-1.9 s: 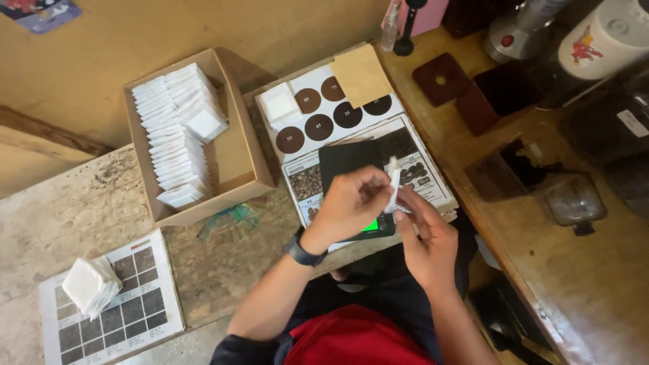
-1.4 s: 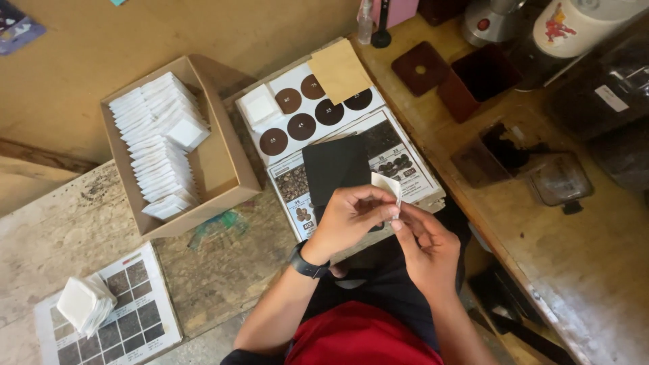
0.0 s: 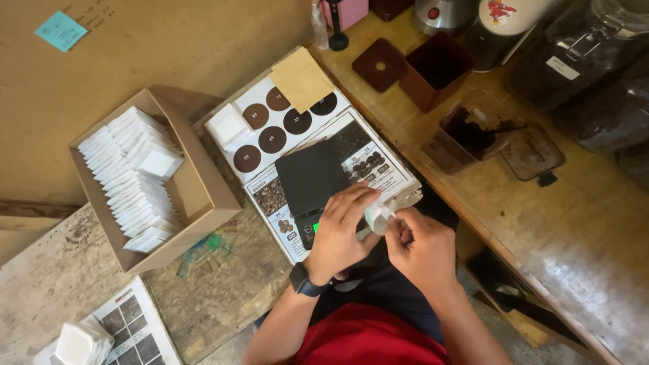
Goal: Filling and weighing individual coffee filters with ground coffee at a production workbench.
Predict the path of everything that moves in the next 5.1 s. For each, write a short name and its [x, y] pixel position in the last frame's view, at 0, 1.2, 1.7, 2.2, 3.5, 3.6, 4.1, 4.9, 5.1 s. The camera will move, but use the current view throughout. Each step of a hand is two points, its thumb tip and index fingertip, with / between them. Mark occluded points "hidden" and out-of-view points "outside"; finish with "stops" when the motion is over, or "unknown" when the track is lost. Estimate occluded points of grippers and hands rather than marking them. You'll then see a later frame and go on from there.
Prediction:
white paper coffee filter bag: [378, 217] [391, 218] [398, 217] [416, 205] [457, 181] [458, 182] [440, 161] [494, 122] [493, 117]
black spoon: [497, 131] [501, 131] [480, 125] [481, 125] [488, 130] [494, 136] [519, 127] [554, 113] [558, 117]
left hand: [383, 226]/[380, 193] [389, 225]/[387, 202] [399, 222]/[395, 206] [416, 213]/[411, 194] [449, 196]/[452, 167] [451, 196]/[453, 168] [444, 176]/[434, 162] [493, 140]/[469, 127] [498, 134]/[479, 118]
right hand: [392, 219]/[393, 225] [524, 127]/[528, 143] [477, 124]/[486, 122] [487, 132]/[492, 125] [499, 135]/[495, 131] [506, 134]/[501, 128] [563, 122]/[558, 123] [600, 111]/[593, 111] [585, 117]/[579, 114]

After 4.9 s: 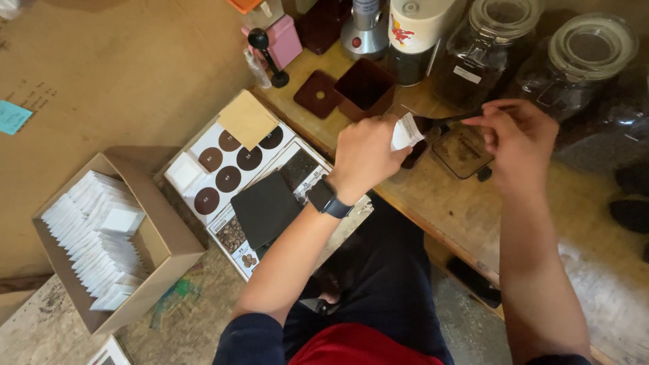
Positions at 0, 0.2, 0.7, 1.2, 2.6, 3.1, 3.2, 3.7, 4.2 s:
white paper coffee filter bag: [407, 133] [403, 129] [370, 139] [369, 164] [399, 123] [362, 142] [348, 150] [265, 199] [263, 202]
black spoon: [454, 118] [453, 121] [467, 108] [409, 153] [448, 117] [455, 108] [452, 113] [432, 131] [437, 127]
left hand: [410, 149]/[387, 141] [410, 144]/[393, 131] [382, 150]/[366, 126] [382, 175]/[366, 157] [407, 136]/[396, 117] [374, 154]/[358, 132] [360, 163]/[344, 141] [272, 213]/[257, 188] [274, 221]/[255, 181]
right hand: [488, 110]/[482, 111] [470, 119]/[466, 117] [510, 107]/[506, 106] [410, 149]/[407, 147] [473, 118]/[468, 114] [496, 111]/[493, 112] [490, 114]/[486, 116] [466, 127]/[470, 126] [477, 128]/[475, 122]

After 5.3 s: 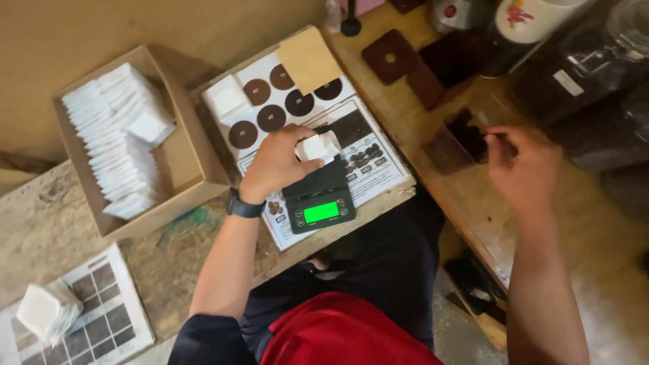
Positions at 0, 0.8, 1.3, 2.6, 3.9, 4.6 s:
white paper coffee filter bag: [318, 148] [449, 117] [450, 118] [462, 121] [326, 162] [309, 167]
black spoon: [484, 137] [529, 131] [526, 138] [534, 135] stops
left hand: [322, 162]/[316, 134] [449, 136]/[447, 107] [451, 137]/[449, 109] [462, 140]/[461, 108] [331, 177]/[323, 149] [317, 186]/[305, 141]
right hand: [493, 138]/[488, 134] [576, 136]/[572, 136] [559, 141]/[555, 138] [580, 141]/[576, 138] [596, 150]/[594, 147] [587, 157]/[568, 143]

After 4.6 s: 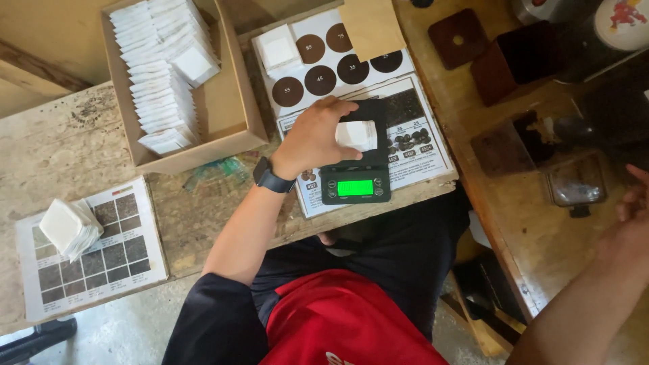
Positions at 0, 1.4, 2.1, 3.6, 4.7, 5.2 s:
white paper coffee filter bag: [356, 136] [356, 135] [358, 128] [333, 141] [203, 76] [201, 76]
black spoon: [603, 150] [551, 151] stops
left hand: [360, 157]/[357, 108] [359, 147]/[360, 117] [363, 155]/[366, 117] [338, 147]/[334, 124] [202, 80]/[206, 65] [176, 65]/[196, 60]
right hand: outside/[636, 166] [558, 153]/[572, 150] [363, 140]/[369, 133] [343, 153]/[352, 150] [340, 174]/[341, 151] [347, 174]/[347, 155]

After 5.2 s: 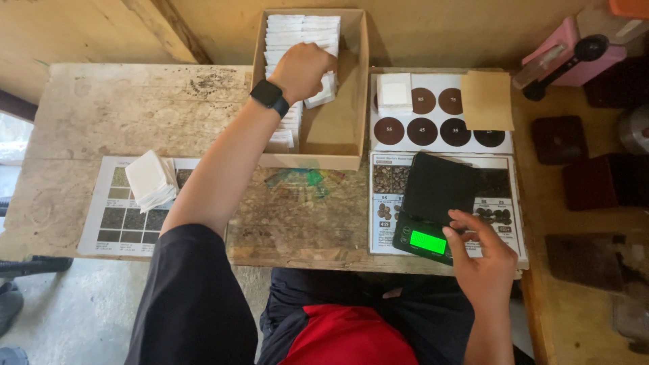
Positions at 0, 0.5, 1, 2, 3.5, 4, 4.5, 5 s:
white paper coffee filter bag: hidden hidden hidden hidden [494, 207] [491, 232] [487, 237] [480, 238]
left hand: [306, 75]/[324, 77] [308, 70]/[328, 69] [322, 59]/[333, 65] [389, 98]/[389, 98] [480, 210]/[486, 207] [497, 254]/[497, 252] [496, 262]/[493, 258] [490, 262]/[486, 260]
right hand: [448, 231]/[453, 214] [452, 236]/[458, 219] [465, 239]/[470, 227] [490, 256]/[491, 246] [484, 244]/[502, 224] [479, 263]/[497, 246] [476, 267]/[491, 253] [474, 268]/[487, 254]

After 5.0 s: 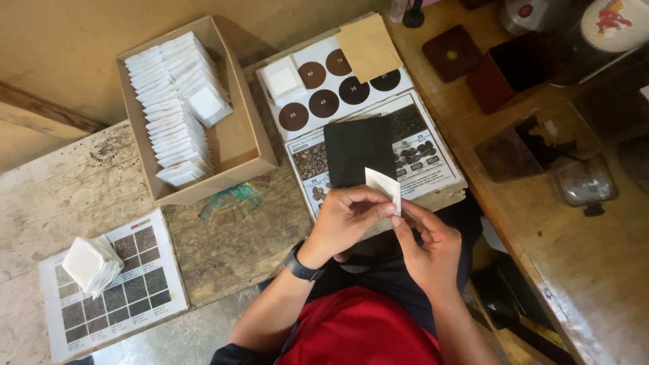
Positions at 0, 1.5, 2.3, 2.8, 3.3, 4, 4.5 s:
white paper coffee filter bag: [384, 189] [418, 193] [436, 208] [445, 201] [460, 195] [463, 191] [481, 187]
left hand: [396, 208]/[394, 207] [406, 221]/[405, 199] [435, 214]/[441, 186] [437, 213]/[450, 177] [457, 203]/[466, 172] [458, 202]/[466, 170] [479, 198]/[485, 164]
right hand: [393, 218]/[398, 200] [429, 212]/[428, 221] [456, 217]/[454, 221] [564, 159]/[578, 161] [574, 159]/[568, 172] [575, 146]/[586, 148] [560, 150]/[558, 146]

